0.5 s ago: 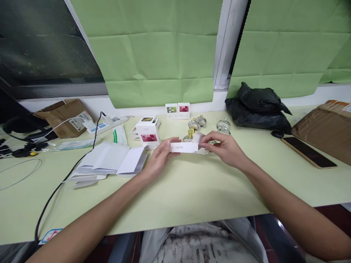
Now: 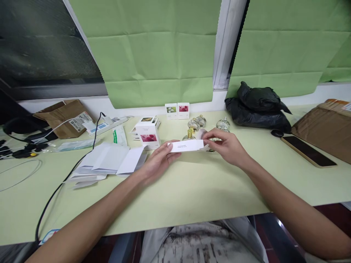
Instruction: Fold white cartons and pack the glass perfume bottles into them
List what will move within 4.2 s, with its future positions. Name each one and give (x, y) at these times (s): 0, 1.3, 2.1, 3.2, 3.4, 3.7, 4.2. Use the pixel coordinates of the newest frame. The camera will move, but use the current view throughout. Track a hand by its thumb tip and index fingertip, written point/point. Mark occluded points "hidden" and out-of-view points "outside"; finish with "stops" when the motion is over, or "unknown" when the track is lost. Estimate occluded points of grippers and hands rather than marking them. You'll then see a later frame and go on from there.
white carton with green flower picture: (187, 146) (184, 153) (193, 144) (193, 147) (191, 145) (189, 140) (188, 139)
left hand: (172, 144)/(178, 142) (172, 145)/(180, 147) (179, 150)/(177, 141) (178, 154)/(171, 149) (177, 153)/(171, 148) (176, 149)/(171, 147) (175, 149)/(173, 146)
right hand: (204, 141)/(202, 142) (201, 149)/(199, 152) (212, 139)/(207, 137) (211, 143)/(211, 145) (211, 141)/(208, 142) (213, 138)/(204, 138) (204, 144)/(202, 131)

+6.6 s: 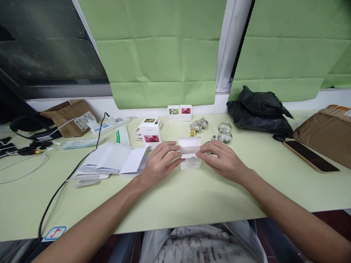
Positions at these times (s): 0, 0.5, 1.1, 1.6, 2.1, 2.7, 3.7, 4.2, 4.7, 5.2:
glass perfume bottle with silver cap: (214, 148) (214, 148) (214, 148) (214, 148) (211, 147) (210, 147) (216, 130) (194, 145) (192, 152) (189, 153)
left hand: (180, 161)/(183, 157) (177, 159)/(183, 157) (183, 158)/(185, 155) (182, 158)/(186, 153) (186, 163)/(180, 145) (188, 163)/(180, 145) (187, 161)/(183, 155) (189, 163)/(186, 157) stops
right hand: (205, 158)/(195, 158) (202, 158)/(197, 158) (198, 157)/(195, 155) (221, 137)/(216, 132) (210, 146)/(213, 132) (212, 143)/(213, 141) (219, 131)/(221, 128) (203, 146)/(203, 135) (198, 155)/(196, 152) (197, 154)/(196, 155)

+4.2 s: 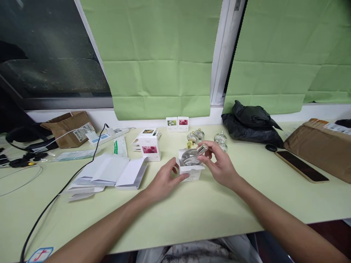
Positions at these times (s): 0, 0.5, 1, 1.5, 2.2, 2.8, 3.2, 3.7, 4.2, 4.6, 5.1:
glass perfume bottle with silver cap: (192, 156) (190, 162) (187, 164) (188, 165) (187, 160) (187, 160) (187, 160) (187, 160) hidden hidden hidden
left hand: (187, 173)/(184, 168) (189, 174)/(186, 169) (190, 174)/(186, 168) (189, 174)/(187, 168) (181, 169)/(176, 160) (179, 167)/(177, 156) (179, 167)/(183, 160) (180, 168)/(183, 161) (177, 163)/(181, 160) (179, 166)/(180, 158) (178, 165)/(177, 162)
right hand: (200, 156)/(200, 146) (195, 166)/(194, 162) (195, 165)/(193, 166) (198, 162)/(194, 163) (205, 157)/(199, 158) (196, 165)/(193, 159) (196, 165)/(193, 160) (195, 166)/(194, 161) (199, 160)/(195, 156) stops

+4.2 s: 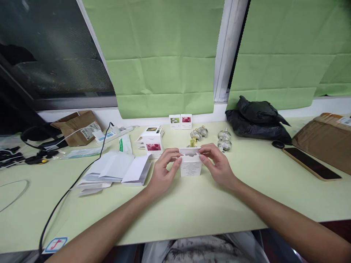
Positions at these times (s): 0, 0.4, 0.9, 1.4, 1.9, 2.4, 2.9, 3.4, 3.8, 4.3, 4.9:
left hand: (180, 160)/(185, 157) (182, 163)/(183, 155) (181, 162)/(180, 159) (178, 159)/(182, 155) (184, 164)/(185, 157) (183, 164)/(185, 157) (182, 162)/(184, 158) (181, 163)/(181, 160) (181, 162)/(185, 159) (183, 165)/(184, 164) (187, 170)/(180, 160)
right hand: (202, 157)/(198, 153) (202, 159)/(199, 154) (202, 157)/(200, 153) (201, 156)/(198, 154) (199, 163)/(197, 157) (201, 161)/(195, 159) (202, 158)/(201, 152) (201, 157)/(199, 154) (199, 160)/(195, 158) (198, 165)/(195, 162) (196, 167)/(197, 152)

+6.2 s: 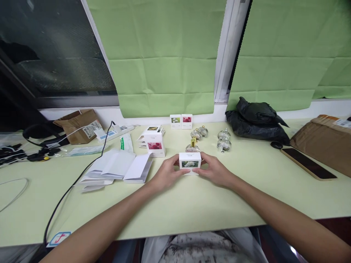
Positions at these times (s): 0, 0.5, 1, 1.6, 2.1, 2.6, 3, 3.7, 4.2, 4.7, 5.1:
white carton with green flower picture: (190, 163) (191, 160) (182, 158) (178, 148) (187, 140) stops
glass perfume bottle with gold cap: (192, 147) (192, 147) (192, 147) (197, 151) (200, 152) (200, 152) (200, 145) stops
white carton with pink flower picture: (155, 145) (155, 145) (155, 145) (155, 145) (155, 145) (155, 145) (155, 145) (165, 144) (186, 167) (189, 158) (187, 158)
left hand: (189, 169)/(189, 158) (190, 171)/(188, 158) (180, 165)/(179, 153) (177, 155)/(175, 146) (183, 151)/(181, 138) (146, 153)/(135, 148) (157, 152)/(139, 142) (171, 144)/(157, 126) (184, 170)/(186, 149) (181, 160)/(176, 150) (179, 158)/(179, 151)
right hand: (194, 170)/(190, 155) (195, 168)/(190, 154) (201, 154)/(202, 146) (200, 154)/(200, 150) (202, 155)/(202, 152) (205, 154)/(208, 153) (196, 167)/(197, 163) (196, 166)/(195, 161) (195, 165)/(195, 152) (195, 163)/(198, 153) (200, 159)/(195, 151)

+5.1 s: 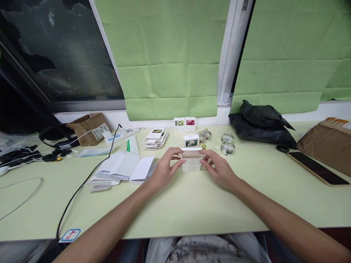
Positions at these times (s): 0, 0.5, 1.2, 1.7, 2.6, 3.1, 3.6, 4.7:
folded white cardboard insert: (142, 169) (142, 169) (142, 169) (142, 169) (180, 180) (188, 175) (191, 175) (192, 171)
left hand: (183, 160)/(184, 153) (184, 160)/(182, 157) (184, 159)/(180, 148) (153, 158)/(146, 150) (177, 193)/(172, 183) (189, 185)/(180, 178) (184, 175)/(177, 163) (184, 188)/(178, 160)
right hand: (204, 161)/(199, 154) (202, 160)/(201, 157) (202, 159)/(204, 152) (206, 160)/(210, 152) (193, 182)/(192, 183) (195, 175)/(193, 174) (195, 173)/(191, 167) (198, 172)/(192, 165)

